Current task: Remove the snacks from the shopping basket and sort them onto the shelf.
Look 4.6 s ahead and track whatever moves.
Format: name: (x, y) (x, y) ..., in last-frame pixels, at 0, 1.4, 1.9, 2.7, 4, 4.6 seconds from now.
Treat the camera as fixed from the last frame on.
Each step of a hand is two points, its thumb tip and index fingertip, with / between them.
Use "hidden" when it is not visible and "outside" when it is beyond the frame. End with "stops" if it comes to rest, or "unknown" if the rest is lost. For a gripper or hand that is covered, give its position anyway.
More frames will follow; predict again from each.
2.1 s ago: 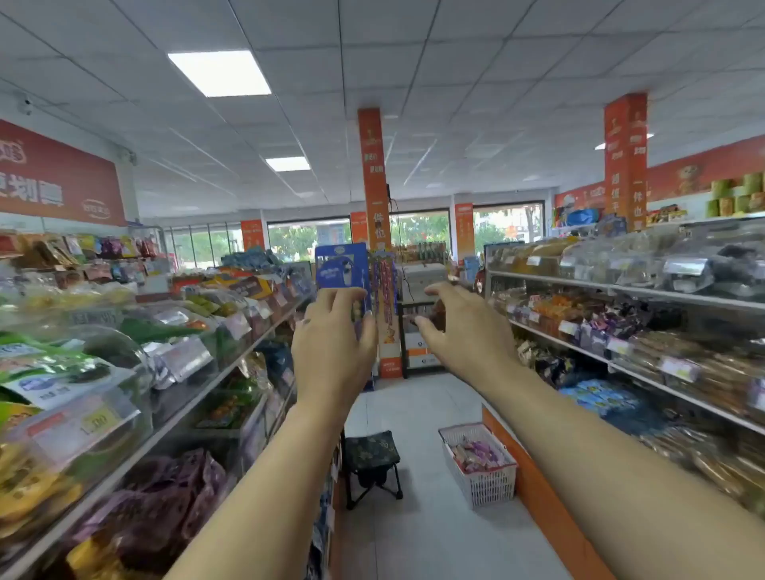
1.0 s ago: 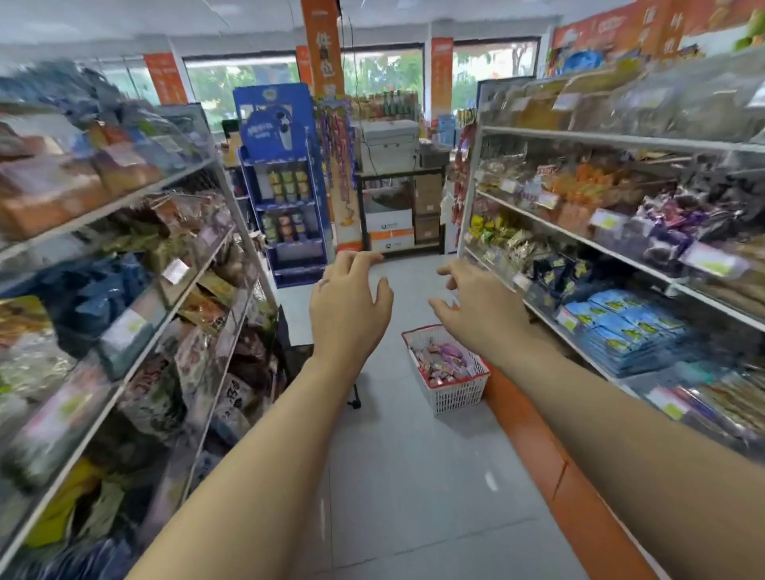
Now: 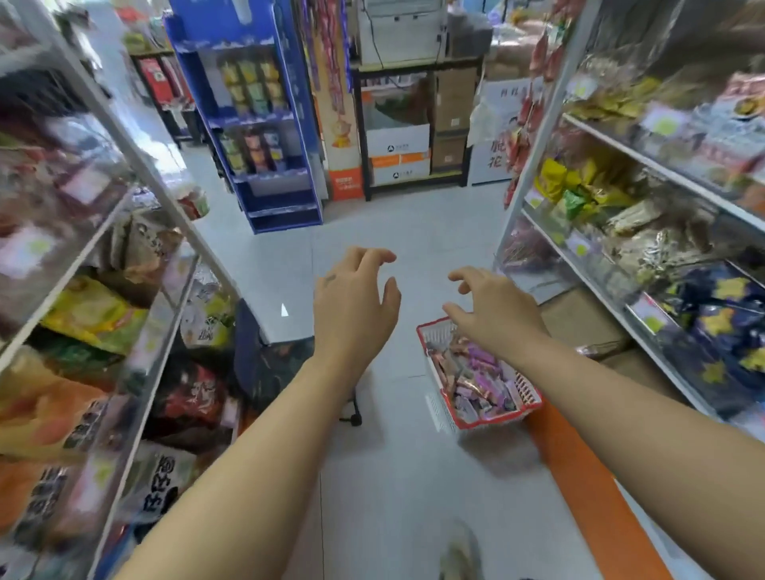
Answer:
left hand: (392, 276)/(390, 254) (389, 124)/(392, 120) (437, 129)/(443, 130) (467, 253)/(473, 259) (466, 315)/(474, 320) (466, 315)/(474, 320)
right hand: (447, 297)/(448, 269) (417, 139)/(421, 134) (451, 148)/(458, 148) (457, 280)/(457, 289) (460, 342)/(473, 350) (450, 338)/(460, 342)

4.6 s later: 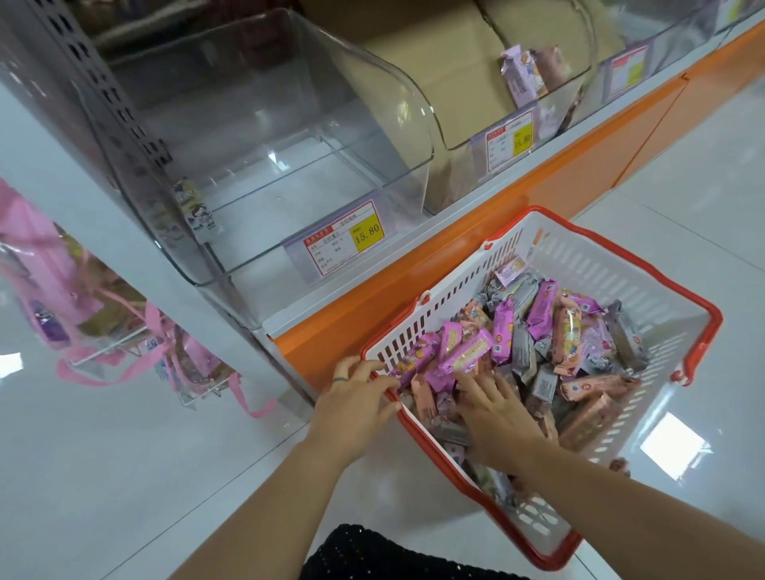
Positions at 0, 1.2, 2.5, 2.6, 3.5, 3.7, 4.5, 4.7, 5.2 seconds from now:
gray wrapped snack bar: hidden (217, 205) (240, 257) (242, 254) (240, 199) (218, 197) stops
gray wrapped snack bar: hidden hidden hidden hidden hidden hidden hidden (576, 354) (546, 394)
left hand: (400, 397)/(399, 375) (154, 205)/(165, 211) (114, 226)/(72, 210) (111, 228)/(67, 210) (122, 239)/(77, 218) (123, 242)/(82, 220) (146, 273)/(91, 238) (340, 317)/(334, 298) (434, 395)/(429, 374)
right hand: (463, 435)/(454, 404) (231, 235)/(227, 191) (248, 272)/(253, 241) (265, 258)/(235, 215) (238, 208)/(245, 179) (221, 213)/(225, 195) (273, 191)/(244, 177) (424, 275)/(409, 281) (545, 394)/(518, 389)

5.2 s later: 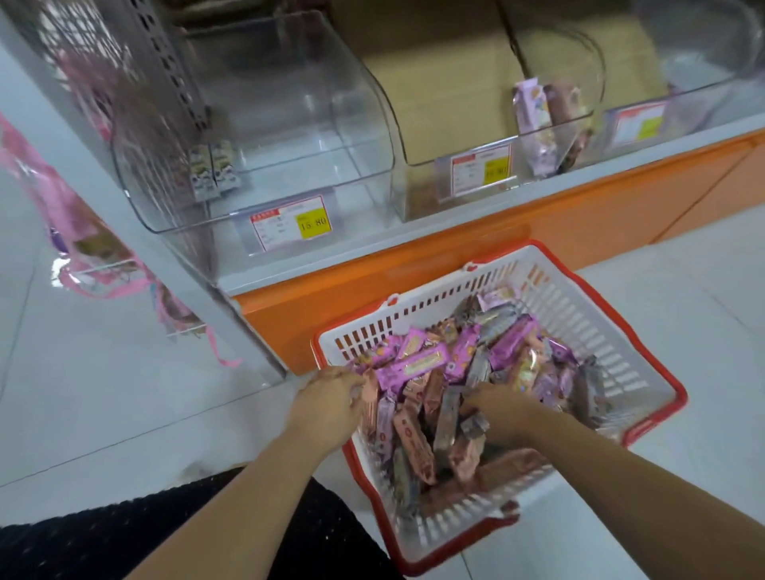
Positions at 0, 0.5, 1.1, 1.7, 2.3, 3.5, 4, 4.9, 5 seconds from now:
gray wrapped snack bar: (476, 421) (453, 379) (330, 305) (272, 251) (214, 142) (236, 155) (244, 156) stops
left hand: (361, 387)/(368, 369) (370, 380)/(375, 362) (311, 310)/(326, 296) (281, 289)/(262, 262) (243, 209)/(232, 152) (143, 181)/(62, 140) (114, 207)/(34, 169) (349, 379)/(362, 359) (343, 385)/(360, 359)
right hand: (478, 422)/(458, 410) (442, 373)/(440, 361) (367, 293)/(351, 269) (345, 266)/(344, 219) (216, 166)/(211, 91) (247, 174)/(245, 147) (229, 163)/(220, 144) (453, 399)/(457, 363) (455, 406)/(454, 365)

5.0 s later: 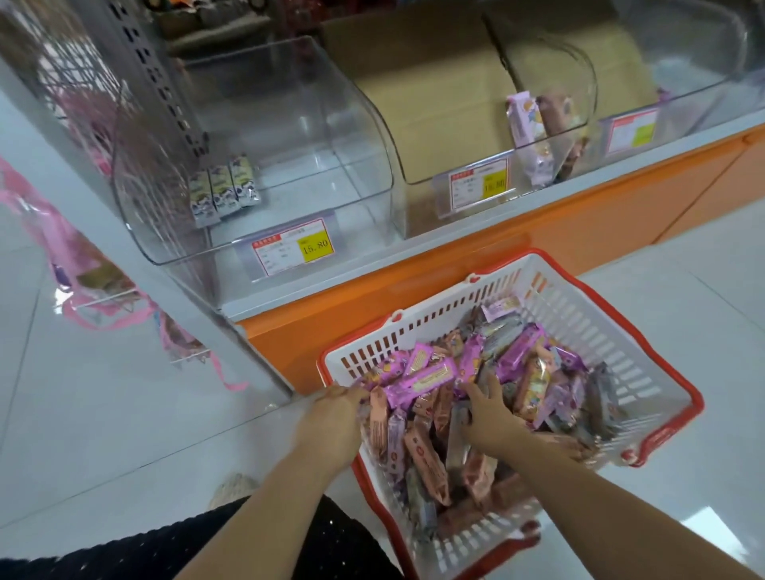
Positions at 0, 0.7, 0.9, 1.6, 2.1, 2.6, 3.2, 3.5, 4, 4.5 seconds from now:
gray wrapped snack bar: (458, 435) (418, 333) (390, 298) (243, 194) (271, 171) (262, 174) stops
left hand: (352, 407)/(369, 379) (360, 341)/(372, 319) (356, 296)/(353, 277) (265, 238)/(238, 230) (181, 263)/(189, 255) (172, 253)/(189, 247) (174, 265)/(188, 253) (215, 304)/(221, 266) (359, 433)/(366, 416) (371, 443)/(365, 413)
right hand: (467, 422)/(464, 379) (431, 305)/(427, 317) (414, 272)/(409, 282) (237, 222)/(251, 133) (273, 180)/(274, 152) (261, 176)/(265, 175) (240, 184)/(233, 183) (308, 219)/(300, 215) (461, 411)/(453, 406) (469, 415)/(454, 398)

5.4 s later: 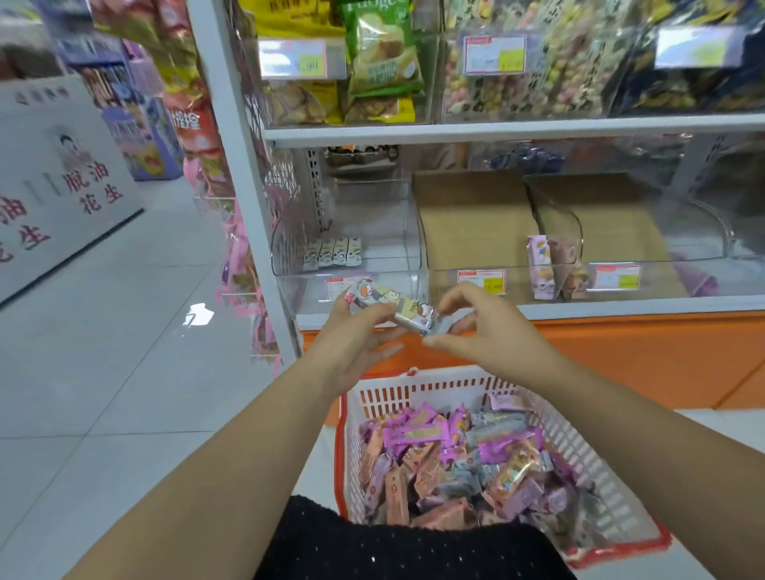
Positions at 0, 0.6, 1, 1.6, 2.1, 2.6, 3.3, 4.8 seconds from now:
gray wrapped snack bar: (398, 307) (363, 230) (366, 248) (367, 252) stops
magenta wrapped snack bar: (417, 434) (417, 434) (417, 434) (417, 434) (417, 434) (417, 434) (423, 406) (677, 276)
left hand: (398, 307)/(375, 290) (337, 250)/(339, 249) (326, 260)/(330, 265) (324, 257)/(332, 268) (337, 278)/(346, 274) (377, 401)/(385, 407) (373, 398)/(391, 385) (662, 269)/(663, 251)
right hand: (421, 336)/(436, 314) (371, 236)/(375, 224) (373, 253)/(376, 256) (378, 262)/(368, 248) (360, 259)/(352, 256) (459, 430)/(447, 424) (432, 402)/(431, 391) (684, 293)/(693, 267)

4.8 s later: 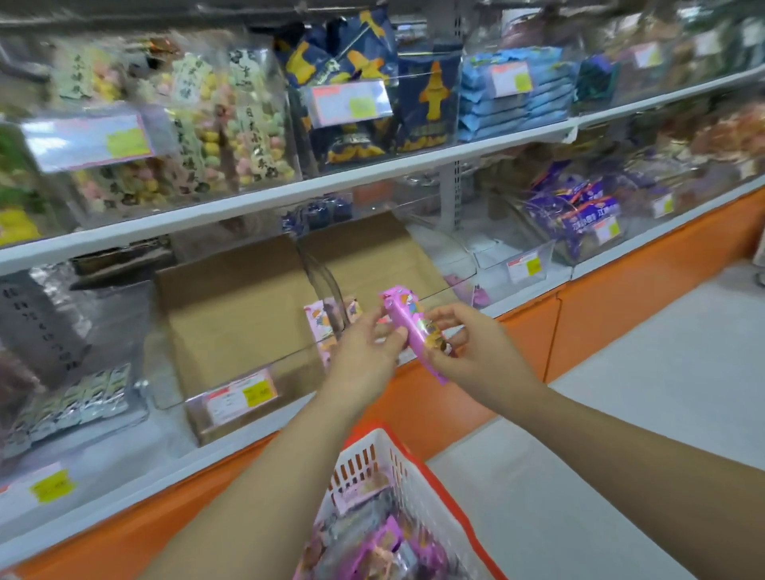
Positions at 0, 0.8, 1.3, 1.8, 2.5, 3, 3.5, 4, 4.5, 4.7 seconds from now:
magenta wrapped snack bar: (415, 328) (473, 271) (471, 275) (469, 279) (485, 291) stops
magenta wrapped snack bar: (373, 548) (373, 548) (373, 548) (373, 548) (373, 548) (370, 545) (359, 469) (345, 461) (376, 389) (421, 341)
left hand: (400, 324)/(400, 301) (443, 287)/(434, 305) (444, 286)/(434, 304) (444, 287)/(437, 301) (353, 491)/(364, 479) (359, 561)/(363, 540) (338, 474)/(343, 457) (345, 461)/(333, 433) (398, 395)/(362, 400) (433, 336)/(422, 353)
right hand: (424, 347)/(420, 318) (483, 263)/(485, 266) unknown

